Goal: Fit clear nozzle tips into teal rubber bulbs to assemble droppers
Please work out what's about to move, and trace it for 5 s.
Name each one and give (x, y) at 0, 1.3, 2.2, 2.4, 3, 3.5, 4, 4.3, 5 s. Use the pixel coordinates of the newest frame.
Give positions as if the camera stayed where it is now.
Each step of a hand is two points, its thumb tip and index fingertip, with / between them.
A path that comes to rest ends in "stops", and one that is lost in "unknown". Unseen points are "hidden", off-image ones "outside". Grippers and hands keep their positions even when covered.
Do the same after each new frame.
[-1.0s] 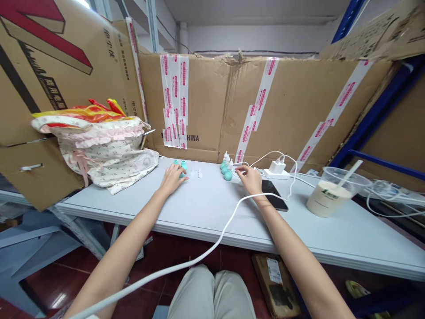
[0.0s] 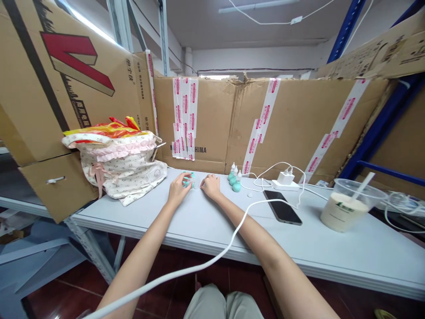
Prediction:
clear nozzle tip: hidden (217, 177) (232, 183) stops
left hand: (191, 182)/(192, 175) (193, 180)/(193, 175) (233, 187)/(233, 183) (233, 186)/(234, 183) (231, 183)/(232, 179) (229, 180)/(232, 179) (229, 181)/(230, 180) (230, 180)/(232, 185) (233, 181)/(233, 187)
right hand: (202, 186)/(202, 187) (216, 176)/(214, 176) (235, 182)/(231, 178) (234, 182)/(231, 180) (233, 183)/(231, 178) (232, 184)/(231, 179) (231, 184)/(230, 180) (234, 182)/(234, 178) (235, 183)/(235, 182)

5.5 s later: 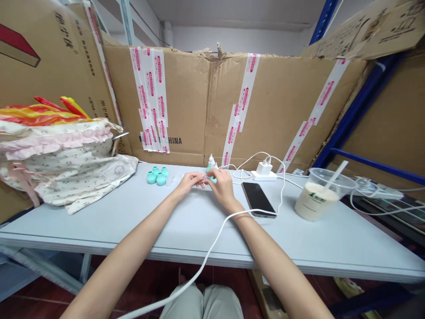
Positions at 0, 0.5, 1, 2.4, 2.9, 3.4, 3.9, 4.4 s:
clear nozzle base: (205, 179) (198, 171) (203, 181) (205, 178) (204, 177) (203, 179) stops
left hand: (204, 175)/(207, 180) (199, 170)/(201, 168) (205, 176)/(206, 177) (207, 181)/(207, 183) (206, 178)/(207, 181) (204, 179)/(206, 181) (203, 186)/(204, 188) (204, 185)/(206, 178)
right hand: (207, 177)/(207, 177) (220, 174)/(223, 175) (217, 187)/(215, 183) (209, 174)/(209, 174) (208, 174)/(210, 175) (206, 177)/(211, 180) (204, 183)/(209, 187) (203, 183)/(203, 178)

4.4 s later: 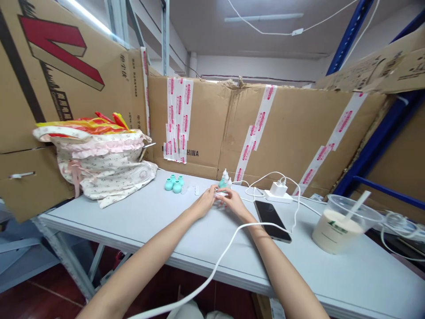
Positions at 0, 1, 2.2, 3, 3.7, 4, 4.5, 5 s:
teal rubber bulb: (169, 185) hidden (216, 196) (215, 199) (211, 195) (213, 194) (212, 192) (218, 189)
clear nozzle base: (218, 194) (239, 183) (228, 192) (221, 200) (219, 196) (220, 196) (220, 192) (216, 177)
left hand: (218, 197)/(221, 190) (171, 181)/(168, 179) (222, 199)/(223, 197) (219, 203)/(217, 198) (218, 198)/(215, 197) (218, 199)/(214, 195) (221, 196)/(219, 191) (212, 181)/(218, 178)
right hand: (217, 195)/(217, 190) (242, 180)/(239, 182) (225, 191)/(223, 190) (222, 200)/(220, 202) (220, 194)/(218, 196) (219, 195)/(217, 198) (220, 191)/(217, 188) (214, 192)/(215, 181)

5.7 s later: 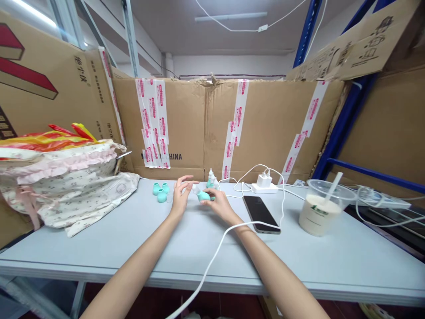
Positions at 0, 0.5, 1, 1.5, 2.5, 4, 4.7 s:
teal rubber bulb: (204, 197) (203, 201) (220, 187) (227, 195) (223, 199) stops
clear nozzle base: (197, 191) (198, 193) (216, 189) (232, 185) hidden (227, 188) (227, 188)
clear nozzle base: hidden hidden hidden hidden hidden (154, 175) (187, 184)
left hand: (192, 182)/(198, 183) (194, 186)/(201, 188) (165, 180)/(174, 177) (153, 181)/(162, 179) (136, 192)/(141, 186) (157, 175)/(152, 169) (189, 184)/(183, 179)
right hand: (202, 200)/(201, 195) (203, 202)/(199, 198) (217, 188)/(217, 184) (225, 198)/(226, 192) (218, 182)/(217, 177) (179, 189)/(179, 187) (192, 178)/(191, 175)

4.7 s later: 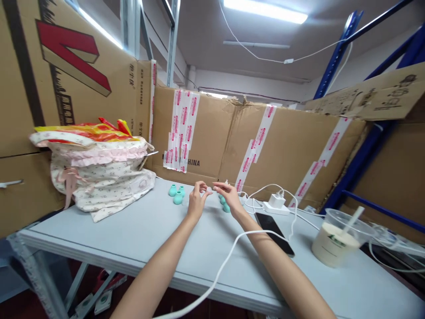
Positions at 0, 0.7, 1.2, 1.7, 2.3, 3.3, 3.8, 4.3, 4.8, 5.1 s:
clear nozzle base: (209, 191) (223, 203) (226, 208) (228, 211) (228, 208) (228, 217) (208, 208) (189, 203) (189, 214) (193, 220)
left hand: (210, 191)/(205, 185) (225, 206)/(223, 199) (224, 208)/(228, 205) (229, 214)/(232, 211) (227, 208)/(230, 204) (187, 199)/(187, 193) (188, 197)/(187, 194) (181, 202)/(180, 197) (173, 223)/(176, 215) (182, 194)/(183, 190)
right hand: (215, 187)/(213, 183) (228, 203)/(227, 199) (229, 208)/(224, 204) (229, 209)/(226, 206) (230, 207)/(226, 204) (229, 221)/(231, 214) (209, 206)/(206, 207) (191, 204)/(188, 200) (186, 203)/(187, 204) (192, 224)/(190, 218)

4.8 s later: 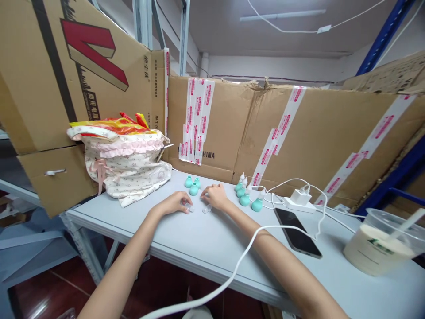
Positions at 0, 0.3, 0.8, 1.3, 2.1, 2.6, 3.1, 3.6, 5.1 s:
clear nozzle base: (205, 205) (209, 211) (208, 183) (202, 184) hidden hidden hidden hidden hidden
clear nozzle tip: (213, 192) (213, 192) hidden hidden (209, 186) (207, 188) (235, 195) (244, 196) hidden
left hand: (191, 213)/(193, 205) (198, 186)/(199, 182) (194, 178)/(192, 175) (193, 178)/(191, 175) (193, 178)/(192, 175) (194, 178)/(191, 175) (225, 193)/(225, 190) (248, 199)/(245, 199) (247, 193)/(244, 191)
right hand: (202, 195)/(203, 195) (208, 214)/(206, 209) (209, 186)/(206, 184) (202, 189)/(201, 185) (205, 189)/(205, 188) (206, 190)/(206, 190) (234, 195)/(235, 193) (249, 194)/(246, 194) (245, 195)/(243, 191)

